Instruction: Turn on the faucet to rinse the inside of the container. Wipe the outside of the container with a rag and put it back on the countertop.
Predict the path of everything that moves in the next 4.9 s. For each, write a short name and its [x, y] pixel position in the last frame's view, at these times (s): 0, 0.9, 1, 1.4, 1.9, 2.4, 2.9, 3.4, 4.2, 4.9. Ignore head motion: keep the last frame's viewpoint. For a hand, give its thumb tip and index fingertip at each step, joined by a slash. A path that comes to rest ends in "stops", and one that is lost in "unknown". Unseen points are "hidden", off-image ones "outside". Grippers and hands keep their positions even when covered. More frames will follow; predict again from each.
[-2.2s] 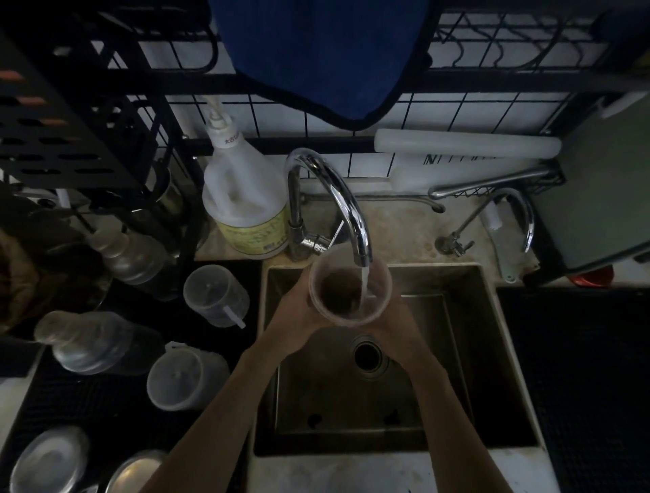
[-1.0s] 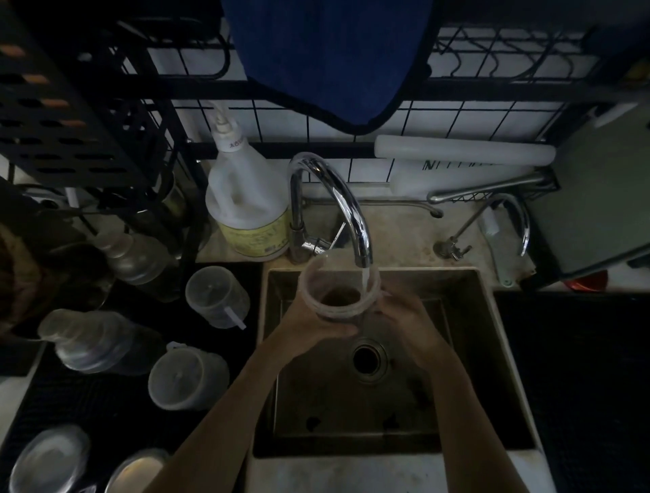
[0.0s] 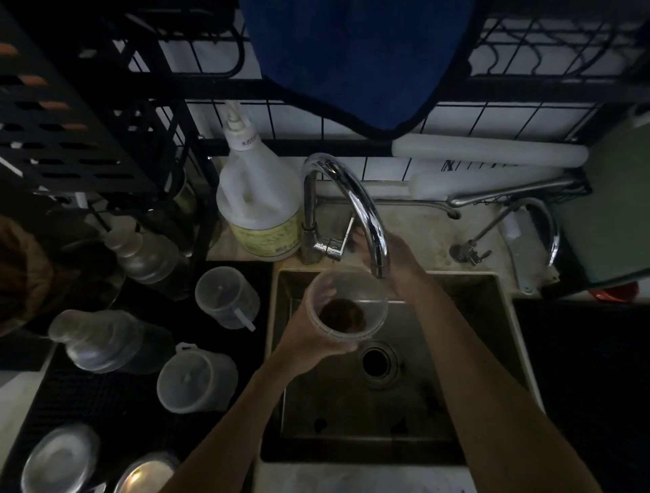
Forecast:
clear plastic container: [345, 307] [366, 339] [368, 345] [385, 388] [369, 382] [361, 391] [363, 378] [329, 357] [247, 307] [221, 329]
blue rag with black trim: [362, 61] [362, 61] [362, 61] [362, 61] [362, 61] [362, 61] [362, 61] [362, 61] [362, 61] [363, 11]
left hand: [357, 349]/[340, 278] [375, 385]/[360, 311] [378, 399]/[364, 314] [379, 383]/[375, 349] [359, 348]/[343, 356] [352, 351]/[353, 392] [347, 333]/[349, 370] [324, 329]/[330, 323] [242, 257]/[277, 254] [224, 288]/[258, 307]
right hand: [359, 232]/[347, 239] [374, 364]/[376, 334] [384, 377]/[380, 349] [416, 371]/[399, 346] [397, 352]/[384, 358] [381, 360]/[369, 370] [377, 349]/[376, 367] [366, 318]/[351, 353] [357, 146]/[341, 156] outside/[352, 21]

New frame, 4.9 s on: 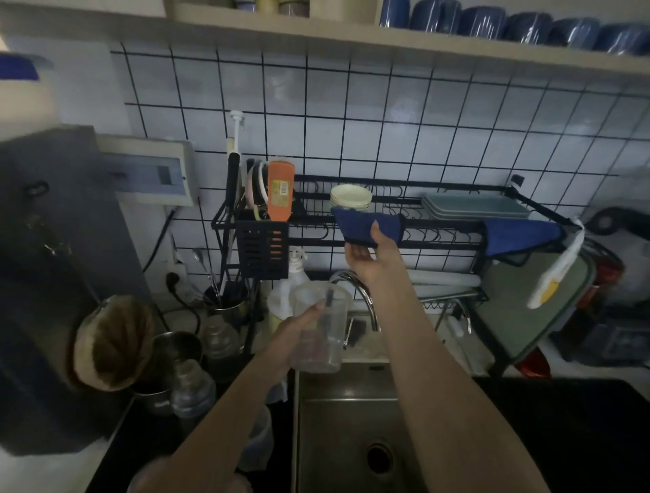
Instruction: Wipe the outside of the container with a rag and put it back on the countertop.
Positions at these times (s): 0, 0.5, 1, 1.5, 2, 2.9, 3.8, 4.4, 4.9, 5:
clear plastic container: [319, 327] [321, 335] [335, 347] [342, 374] [348, 343] [338, 331] [336, 331] [318, 314] [337, 329] [338, 324]
blue rag with black trim: [368, 227] [376, 229] [385, 268] [360, 358] [362, 340] [350, 332] [347, 339] [342, 335] [349, 341] [352, 334]
left hand: [325, 305]/[332, 320] [324, 311]/[329, 319] [333, 317]/[341, 323] [346, 328]/[353, 337] [345, 337]/[331, 321] [318, 311]/[312, 311] [328, 307]/[318, 309] [316, 295]/[308, 306] [325, 294]/[328, 311] [326, 292]/[336, 307]
right hand: [366, 222]/[365, 229] [379, 217]/[379, 221] [390, 271]/[392, 257] [355, 356]/[347, 349] [352, 320]/[354, 317] [339, 334]/[343, 323] [369, 314]/[342, 322] [324, 321]/[321, 332] [360, 334]/[350, 329] [339, 345]/[345, 325]

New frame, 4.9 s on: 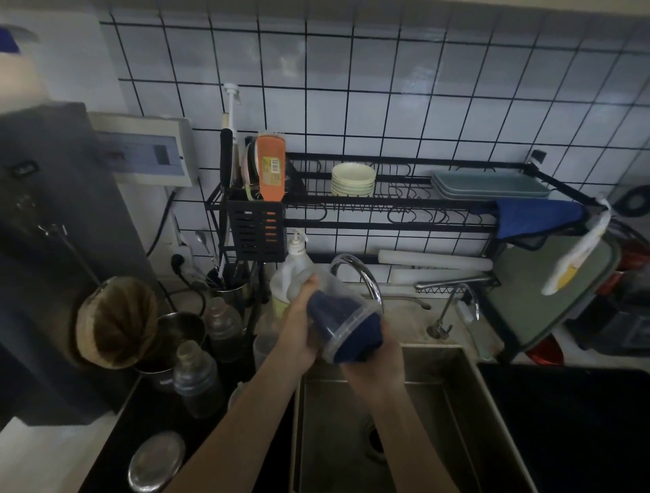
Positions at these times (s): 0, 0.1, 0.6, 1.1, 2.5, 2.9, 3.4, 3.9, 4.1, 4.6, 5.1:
clear plastic container: [333, 313] [334, 308] [352, 314] [355, 315] [316, 302] [349, 304] [352, 306] [357, 314] [353, 311] [347, 310] [356, 342]
blue rag with black trim: [346, 325] [349, 318] [344, 303] [346, 300] [337, 323] [360, 319] [361, 322] [370, 326] [368, 319] [370, 317] [379, 343]
left hand: [321, 277]/[325, 295] [321, 275]/[334, 291] [347, 286]/[356, 294] [345, 278]/[360, 289] [311, 274]/[321, 286] [332, 284]/[314, 275] [332, 278]/[333, 279] [347, 301]/[340, 276] [344, 285]/[337, 283] [337, 298]/[326, 284] [372, 348]/[360, 312]
right hand: [356, 319]/[347, 313] [334, 329]/[342, 309] [342, 330]/[340, 318] [335, 304]/[338, 296] [358, 304]/[329, 305] [346, 330]/[349, 314] [347, 331]/[342, 309] [374, 297]/[367, 295] [358, 303]/[363, 296] [359, 298]/[366, 293] [374, 293]/[387, 325]

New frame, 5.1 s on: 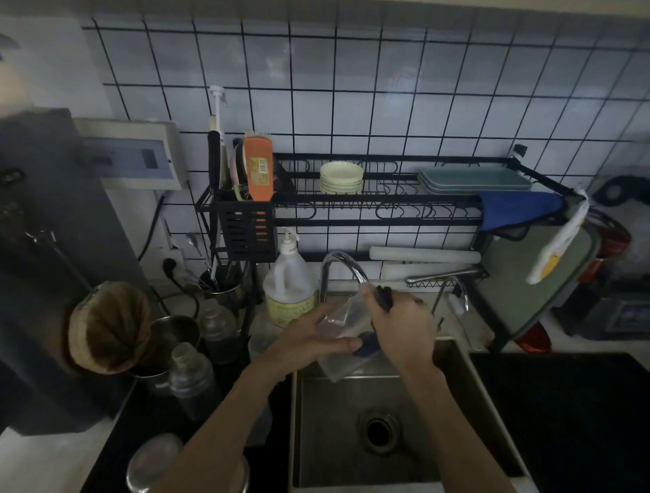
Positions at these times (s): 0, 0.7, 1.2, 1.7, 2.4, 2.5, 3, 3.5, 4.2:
clear plastic container: [348, 335] [353, 324] [373, 320] [353, 320] [318, 305] [312, 288] [356, 277] [342, 287] [354, 317]
blue rag with black trim: [371, 335] [382, 304] [394, 303] [376, 312] [397, 281] [392, 297] [358, 339] [398, 302] [389, 288]
left hand: [364, 340]/[352, 306] [349, 298]/[376, 326] [366, 308]/[377, 315] [376, 338]/[357, 286] [339, 301]/[310, 286] [334, 287]/[301, 265] [376, 310]/[330, 251] [364, 322]/[323, 263] [364, 331]/[366, 305]
right hand: [364, 287]/[378, 318] [403, 255]/[403, 267] [419, 268]/[417, 274] [382, 276]/[378, 303] [418, 255]/[409, 261] [419, 272]/[399, 277] [366, 302]/[340, 307] [409, 281]/[414, 289] [405, 246]/[387, 261]

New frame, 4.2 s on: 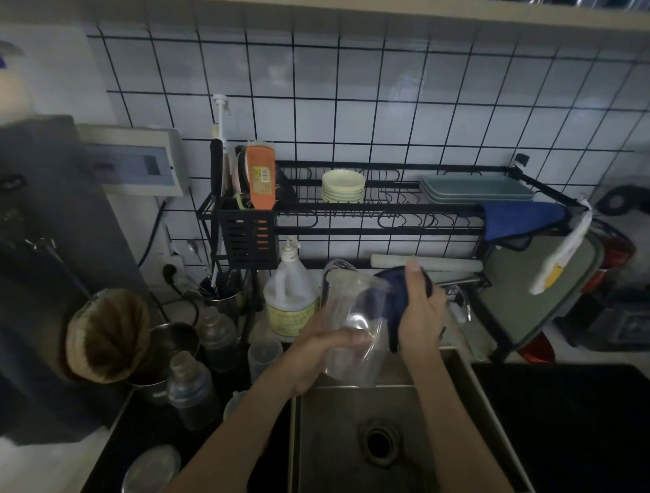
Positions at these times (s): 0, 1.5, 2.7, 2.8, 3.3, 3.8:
clear plastic container: [356, 328] [344, 299] [317, 268] [316, 268] [317, 278] [278, 307]
blue rag with black trim: [392, 300] [408, 283] [355, 194] [346, 198] [340, 209] [360, 213]
left hand: [367, 344]/[369, 316] [368, 321]/[341, 275] [340, 280]/[314, 242] [340, 276]/[307, 240] [339, 286]/[313, 251] [294, 311]/[268, 285]
right hand: [409, 258]/[391, 272] [447, 267]/[427, 270] [357, 198]/[342, 182] [347, 203]/[337, 198] [313, 216]/[321, 190] [316, 268]/[304, 275]

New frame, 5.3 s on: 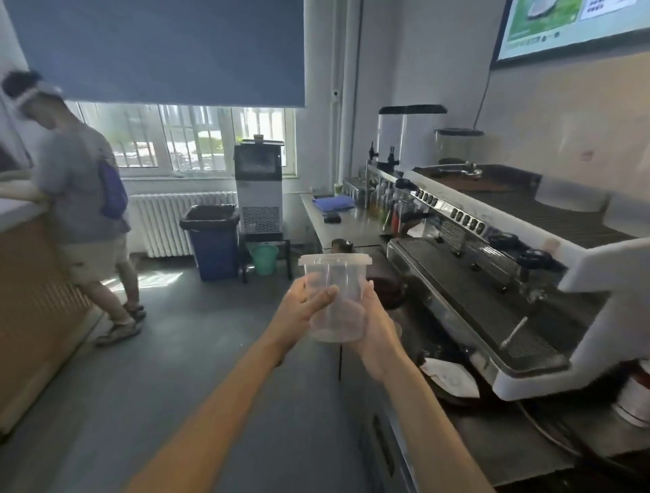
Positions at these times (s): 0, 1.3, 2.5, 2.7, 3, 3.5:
clear plastic container: [336, 297] [304, 194] [377, 223] [380, 236] [381, 247] [381, 248]
left hand: [339, 292]/[327, 280] [306, 189]/[303, 188] [370, 219]/[382, 224] [371, 233]/[385, 234] [369, 247]/[384, 243] [368, 248]/[383, 242]
right hand: [366, 282]/[344, 279] [314, 187]/[308, 195] [380, 229]/[376, 225] [382, 242]/[384, 243] [378, 255]/[382, 254] [380, 258]/[382, 255]

